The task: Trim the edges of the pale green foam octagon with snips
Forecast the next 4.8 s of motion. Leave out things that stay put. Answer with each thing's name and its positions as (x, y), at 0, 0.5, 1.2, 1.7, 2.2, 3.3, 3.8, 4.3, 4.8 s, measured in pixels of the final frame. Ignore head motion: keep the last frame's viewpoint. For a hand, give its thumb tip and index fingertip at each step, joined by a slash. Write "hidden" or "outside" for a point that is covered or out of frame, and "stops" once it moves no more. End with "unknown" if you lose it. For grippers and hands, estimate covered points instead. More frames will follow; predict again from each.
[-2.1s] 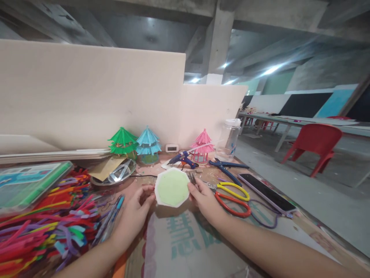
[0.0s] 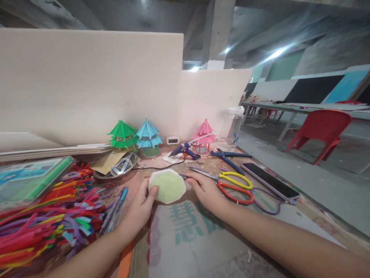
left hand: (158, 185)/(159, 185) (158, 185)/(160, 184) (157, 184)/(159, 182) (161, 183)/(159, 179) (164, 185)/(158, 176) (162, 185)/(161, 178) (162, 186)/(161, 179) (162, 185)/(161, 178) (164, 190)/(163, 182)

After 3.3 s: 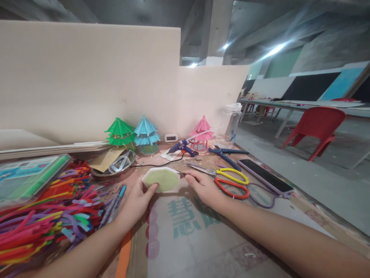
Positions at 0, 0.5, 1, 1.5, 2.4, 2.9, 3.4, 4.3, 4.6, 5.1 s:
pale green foam octagon: (161, 180) (162, 181) (162, 180) (167, 184) (167, 184) (168, 185) (167, 185) (164, 181) stops

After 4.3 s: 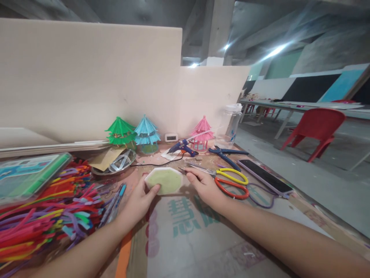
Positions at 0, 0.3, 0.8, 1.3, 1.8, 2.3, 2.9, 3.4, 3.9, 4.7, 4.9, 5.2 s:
left hand: (161, 183)/(160, 178) (161, 183)/(160, 177) (161, 183)/(160, 179) (162, 184)/(161, 178) (162, 182)/(160, 175) (166, 188)/(163, 181) (165, 184)/(162, 177) (167, 185)/(164, 179) (165, 185)/(163, 179) (166, 187)/(164, 178) stops

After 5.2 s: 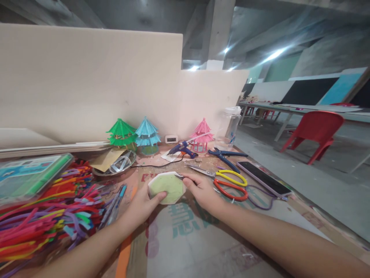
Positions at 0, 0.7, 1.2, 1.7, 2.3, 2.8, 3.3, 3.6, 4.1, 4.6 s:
small metal snips: (180, 177) (181, 176) (185, 170) (183, 171) (179, 182) (178, 184) (178, 184) (179, 182) (177, 184) (183, 176)
left hand: (167, 190)/(165, 180) (168, 193)/(167, 179) (166, 188)/(164, 181) (165, 186)/(162, 179) (164, 187)/(160, 186) (165, 190)/(162, 189) (166, 191)/(163, 189) (165, 190)/(163, 188) (165, 193)/(164, 191) (164, 184)/(160, 179)
right hand: (183, 179)/(176, 177) (183, 178)/(176, 178) (185, 171)/(181, 172) (184, 174)/(178, 166) (184, 184)/(175, 179) (183, 186)/(175, 182) (183, 186)/(176, 183) (184, 184)/(176, 181) (182, 186)/(174, 184) (180, 181)/(179, 181)

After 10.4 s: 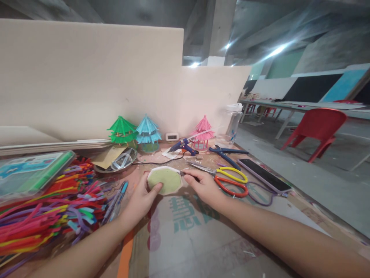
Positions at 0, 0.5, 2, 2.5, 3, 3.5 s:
pale green foam octagon: (165, 181) (166, 181) (169, 185) stops
left hand: (163, 181)/(160, 176) (163, 182)/(162, 175) (166, 185)/(164, 176) (166, 185)/(165, 176) (167, 187)/(166, 176) (169, 186)/(168, 178)
right hand: (184, 176)/(177, 174) (184, 176)/(177, 174) (182, 175)/(177, 180) (182, 175)/(176, 178) (181, 176)/(177, 180) (182, 173)/(182, 184)

